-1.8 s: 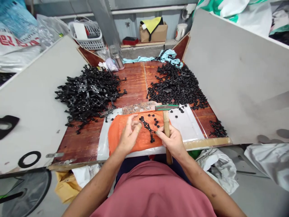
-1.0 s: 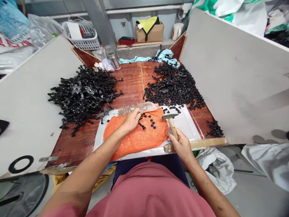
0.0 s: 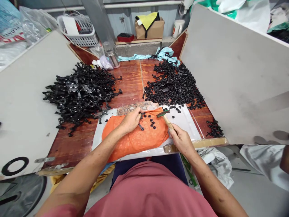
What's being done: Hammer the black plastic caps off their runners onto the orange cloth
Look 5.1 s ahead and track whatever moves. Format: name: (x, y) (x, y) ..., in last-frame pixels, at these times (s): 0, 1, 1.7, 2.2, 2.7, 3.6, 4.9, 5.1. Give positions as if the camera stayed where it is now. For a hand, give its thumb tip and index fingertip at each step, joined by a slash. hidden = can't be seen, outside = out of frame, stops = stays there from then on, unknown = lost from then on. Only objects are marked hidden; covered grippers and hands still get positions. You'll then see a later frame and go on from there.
wooden-handled hammer: (172, 128) (165, 117) (158, 114) (144, 121) (171, 128) (155, 127) (181, 77) (193, 80)
black plastic runner: (140, 121) (142, 121) (134, 121) (117, 131) (136, 127) (138, 127) hidden hidden
left hand: (139, 115)/(144, 114) (141, 118)/(143, 114) (134, 117)/(136, 116) (118, 126)/(118, 125) (135, 122)/(136, 122) (137, 124)/(139, 122) (127, 112)/(129, 110) (135, 114)/(138, 112)
right hand: (170, 129)/(167, 132) (161, 120)/(157, 108) (155, 117)/(153, 115) (143, 119)/(143, 120) (171, 130)/(167, 121) (158, 129)/(151, 118) (175, 78)/(176, 80) (186, 74)/(186, 77)

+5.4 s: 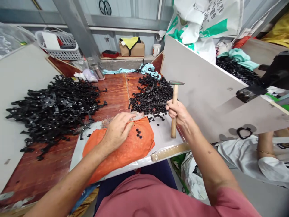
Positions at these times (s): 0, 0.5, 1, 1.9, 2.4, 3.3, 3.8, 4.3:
wooden-handled hammer: (174, 107) (161, 134) (162, 150) (152, 140) (160, 135) (160, 146) (160, 147) (161, 141)
black plastic runner: hidden (127, 139) (134, 140) (134, 141) (126, 130) (134, 136) stops
left hand: (133, 122)/(138, 118) (130, 136)/(129, 143) (134, 135)/(132, 143) (135, 135)/(133, 142) (127, 134)/(127, 129) (134, 137)/(133, 141) (137, 138)/(135, 142) (137, 138)/(135, 142)
right hand: (167, 103)/(168, 104) (156, 138)/(151, 135) (161, 151)/(156, 141) (154, 142)/(148, 130) (159, 139)/(155, 127) (161, 148)/(156, 137) (161, 148)/(156, 137) (158, 145)/(153, 133)

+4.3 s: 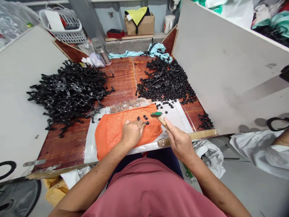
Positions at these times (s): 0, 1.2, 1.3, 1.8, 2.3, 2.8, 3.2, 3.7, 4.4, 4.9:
wooden-handled hammer: (168, 128) (165, 135) (165, 135) (165, 135) (167, 125) (158, 123) (171, 126) (174, 129) (176, 130) (182, 132)
black plastic runner: (143, 122) (139, 116) (135, 118) (139, 120) (140, 119) (140, 119) (132, 114) hidden hidden hidden
left hand: (144, 124)/(142, 128) (138, 115)/(141, 113) (137, 113)/(140, 112) (139, 109)/(140, 111) (140, 110)/(139, 111) (140, 111)/(139, 112) (130, 103)/(129, 104) (126, 78)/(127, 79) (156, 74)/(155, 78) (136, 86)/(135, 86)
right hand: (166, 132)/(161, 120) (166, 136)/(161, 126) (166, 137)/(161, 126) (165, 136)/(160, 126) (167, 128)/(162, 116) (159, 124)/(155, 113) (171, 127)/(167, 117) (174, 130)/(170, 122) (175, 130)/(170, 122) (178, 117)/(179, 108)

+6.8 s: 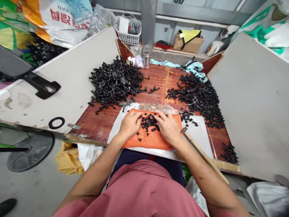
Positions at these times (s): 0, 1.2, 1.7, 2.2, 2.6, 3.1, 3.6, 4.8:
handful of black plastic caps: (149, 122) (150, 121) (151, 122) (149, 123) (151, 124) (149, 123) (152, 121) (156, 120)
left hand: (139, 119)/(142, 114) (135, 123)/(136, 124) (139, 126)/(139, 126) (133, 120)/(134, 120) (135, 114)/(136, 116) (133, 119)/(135, 119) (132, 121)/(132, 122) (136, 122)/(137, 124)
right hand: (157, 124)/(153, 117) (146, 126)/(146, 130) (144, 123)/(144, 126) (142, 117)/(142, 119) (143, 115)/(143, 118) (144, 119)/(143, 121) (144, 128)/(144, 130) (137, 130)/(138, 132)

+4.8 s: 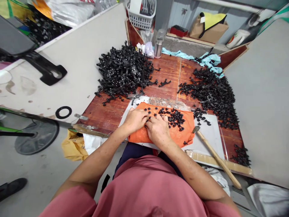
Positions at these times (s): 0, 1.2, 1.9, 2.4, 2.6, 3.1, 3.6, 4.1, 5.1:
handful of black plastic caps: (168, 116) (159, 120) (168, 117) (167, 116) (167, 115) (167, 116) (165, 117) (166, 116) (158, 120)
left hand: (146, 117)/(147, 119) (140, 125)/(138, 129) (153, 124)/(151, 126) (151, 124)/(151, 125) (157, 129)/(154, 130) (149, 122)/(147, 126) (148, 123)/(146, 126) (151, 125)/(149, 126) (149, 104)/(148, 104)
right hand: (147, 125)/(148, 127) (156, 113)/(155, 113) (162, 131)/(157, 128) (163, 127)/(159, 126) (162, 125)/(159, 125) (158, 126)/(158, 129) (158, 124)/(157, 127) (156, 126)/(155, 127) (160, 115)/(160, 117)

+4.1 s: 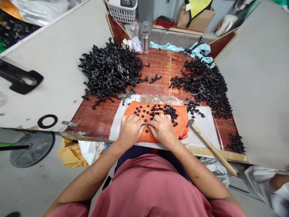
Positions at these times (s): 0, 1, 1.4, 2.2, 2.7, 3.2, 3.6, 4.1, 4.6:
handful of black plastic caps: (158, 113) (151, 118) (150, 117) (150, 118) (150, 119) (151, 118) (151, 118) (155, 117) (152, 117)
left hand: (144, 124)/(142, 125) (141, 102)/(140, 103) (141, 103)/(140, 105) (142, 103)/(141, 105) (144, 110)/(142, 112) (146, 104)/(145, 106) (145, 102)/(143, 107) (152, 114)/(152, 116) (145, 113)/(144, 117)
right hand: (149, 125)/(148, 125) (152, 112)/(152, 114) (155, 112)/(155, 113) (152, 104)/(153, 108) (149, 105)/(148, 107) (152, 103)/(151, 105) (154, 104)/(153, 106) (159, 114)/(157, 117) (156, 111)/(156, 114)

